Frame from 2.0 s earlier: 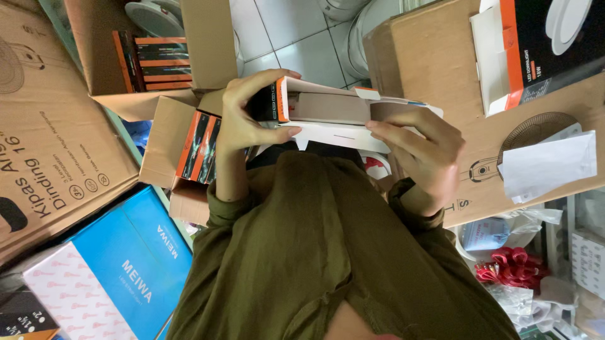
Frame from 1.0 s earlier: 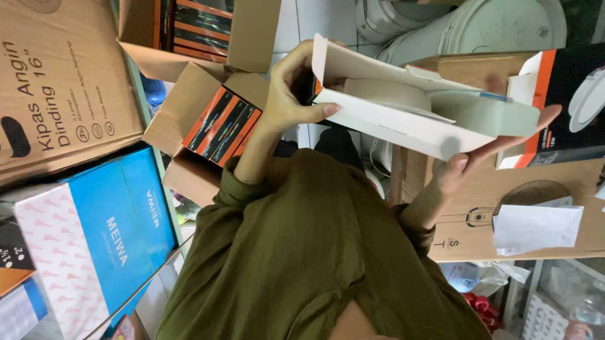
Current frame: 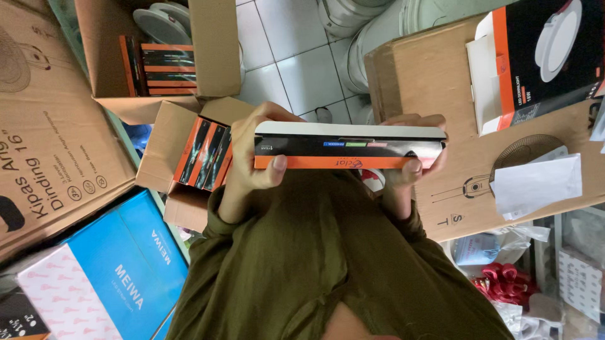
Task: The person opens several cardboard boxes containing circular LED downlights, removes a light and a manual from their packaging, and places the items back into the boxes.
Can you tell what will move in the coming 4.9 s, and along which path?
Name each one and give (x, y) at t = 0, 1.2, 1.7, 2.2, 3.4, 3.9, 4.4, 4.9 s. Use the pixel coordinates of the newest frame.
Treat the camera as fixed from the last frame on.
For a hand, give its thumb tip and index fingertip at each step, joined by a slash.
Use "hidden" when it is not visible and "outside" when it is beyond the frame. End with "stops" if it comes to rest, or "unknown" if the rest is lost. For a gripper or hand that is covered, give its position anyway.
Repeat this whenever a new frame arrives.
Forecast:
black and orange LED downlight box: (350, 147) (340, 142) (340, 142) (331, 134) (329, 135) (324, 133) (316, 126) (320, 128)
left hand: (289, 154)/(291, 130) (283, 140)/(282, 133) (283, 138)/(288, 128) (273, 151)/(277, 137) (268, 147)/(267, 140) (309, 162)/(281, 133) (309, 182)/(280, 139) (287, 203)/(274, 162)
right hand: (417, 164)/(426, 127) (389, 145)/(382, 117) (419, 142)/(382, 127) (413, 143)/(412, 125) (401, 141)/(408, 125) (344, 151)/(368, 113) (344, 158)/(378, 114) (408, 153)/(406, 126)

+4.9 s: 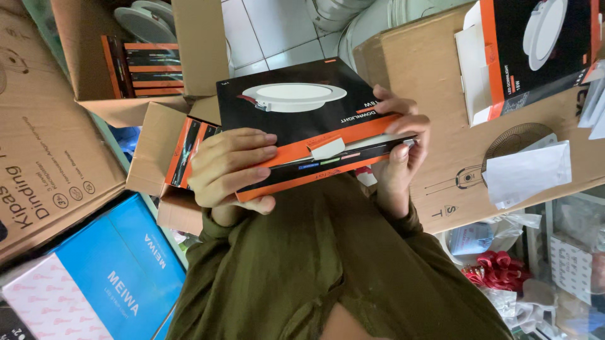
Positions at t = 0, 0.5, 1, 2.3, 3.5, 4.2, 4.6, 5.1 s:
black and orange LED downlight box: (310, 127) (312, 129) (305, 124) (283, 125) (137, 51) (154, 66) stops
round white LED downlight: (143, 25) (143, 25) (143, 25) (143, 25) (143, 25) (116, 30) (117, 22) outside
left hand: (279, 206)/(264, 164) (275, 203)/(260, 168) (279, 181)/(261, 170) (256, 141)/(255, 129) (85, 43)/(99, 47) (121, 48)/(97, 42) (132, 52)/(91, 37) (96, 42)/(74, 34)
right hand: (400, 149)/(397, 121) (395, 161)/(405, 140) (391, 121)/(410, 96) (297, 153)/(288, 118) (111, 47)/(106, 30) (86, 23)/(67, 9) (87, 32)/(71, 22) outside

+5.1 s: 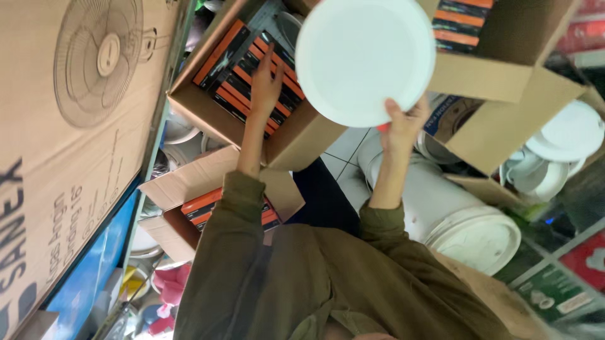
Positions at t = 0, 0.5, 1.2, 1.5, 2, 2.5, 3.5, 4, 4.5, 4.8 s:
black and orange LED downlight box: (551, 317) (551, 317) (551, 317) (551, 317) (588, 300) outside (536, 284) (543, 291) (547, 311) (545, 301)
round white LED downlight: (365, 59) (361, 191) (473, 296) (505, 324) (527, 337) outside outside stops
left hand: (287, 66)/(273, 41) (357, 238)/(356, 217) outside/(511, 324) outside outside/(567, 337) outside/(573, 332) (531, 290)/(521, 273) (589, 330)/(583, 312) (566, 320)/(571, 304) outside/(587, 309)
right hand: (390, 97)/(405, 79) (417, 254)/(419, 238) outside outside outside outside outside outside outside outside

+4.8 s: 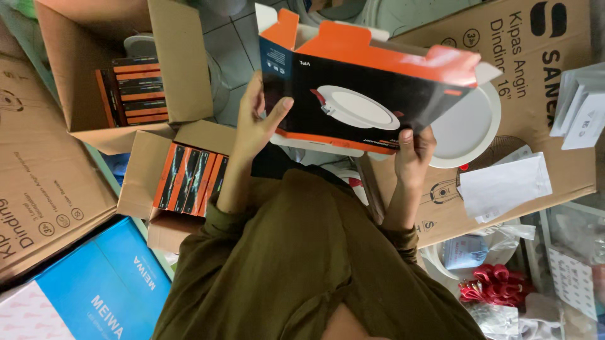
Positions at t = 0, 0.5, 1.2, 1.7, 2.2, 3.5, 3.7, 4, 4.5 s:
black and orange LED downlight box: (357, 90) (341, 130) (374, 125) (332, 139) (330, 138) (341, 142) (342, 145) (337, 141) (332, 142)
left hand: (290, 99)/(279, 71) (271, 141)/(244, 96) (321, 146)/(309, 107) (285, 202)/(276, 150) (275, 163)/(267, 153) (281, 146)/(285, 114) (282, 149)/(285, 123) (287, 156)/(286, 120) (292, 153)/(280, 116)
right hand: (407, 132)/(405, 117) (378, 166)/(439, 121) (398, 138)/(430, 140) (382, 178)/(398, 162) (402, 142)/(412, 148) (390, 170)/(412, 156) (388, 181)/(403, 170) (372, 176)/(386, 165) (366, 189)/(371, 172)

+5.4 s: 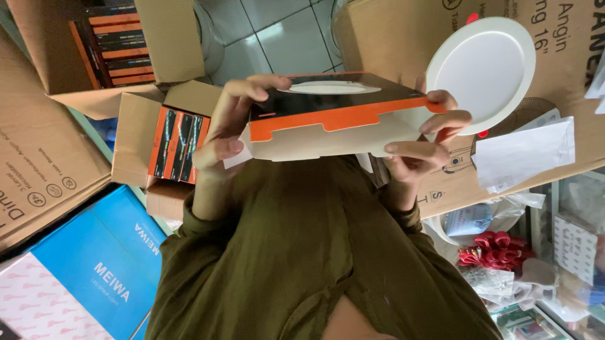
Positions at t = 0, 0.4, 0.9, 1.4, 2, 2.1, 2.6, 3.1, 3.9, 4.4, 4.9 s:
black and orange LED downlight box: (340, 113) (342, 106) (339, 104) (333, 100) (319, 113) (316, 109) (315, 115) (316, 116) (344, 120) (356, 120) (354, 129)
left hand: (236, 148)/(260, 101) (222, 123)/(256, 120) (285, 116)/(267, 114) (301, 187)/(299, 161) (276, 185)/(280, 163) (281, 173)/(276, 150) (256, 189)/(252, 165) (256, 198)/(263, 155) (263, 127)/(285, 108) (269, 125)/(280, 126) (280, 115)/(281, 121)
right hand: (377, 152)/(389, 148) (452, 119)/(452, 116) (421, 116)/(409, 110) (426, 128)/(397, 128) (396, 115)/(388, 139) (389, 111)/(380, 128) (377, 166)/(389, 127) (372, 189)/(394, 137) (381, 167)/(384, 139) (384, 160)/(390, 144) (391, 186)/(398, 179)

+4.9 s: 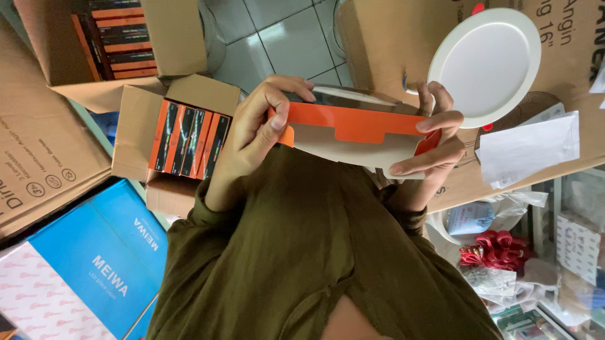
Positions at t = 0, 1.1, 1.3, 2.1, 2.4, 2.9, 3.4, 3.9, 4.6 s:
black and orange LED downlight box: (357, 127) (365, 132) (365, 132) (372, 123) (372, 121) (372, 123) (375, 124) (342, 84) (356, 90)
left hand: (283, 111)/(284, 118) (287, 117)/(283, 117) (297, 118)/(286, 101) (293, 129)/(288, 100) (313, 128)/(286, 103) (307, 126)/(276, 103) (328, 163)/(280, 114) (276, 84)/(258, 19) (247, 137)/(285, 102)
right hand: (393, 185)/(400, 179) (397, 189)/(396, 171) (404, 177)/(400, 169) (412, 149)/(444, 142) (428, 130)/(465, 116) (427, 125)/(460, 128) (414, 160)/(466, 108) (376, 188)/(391, 189) (419, 147)/(428, 117)

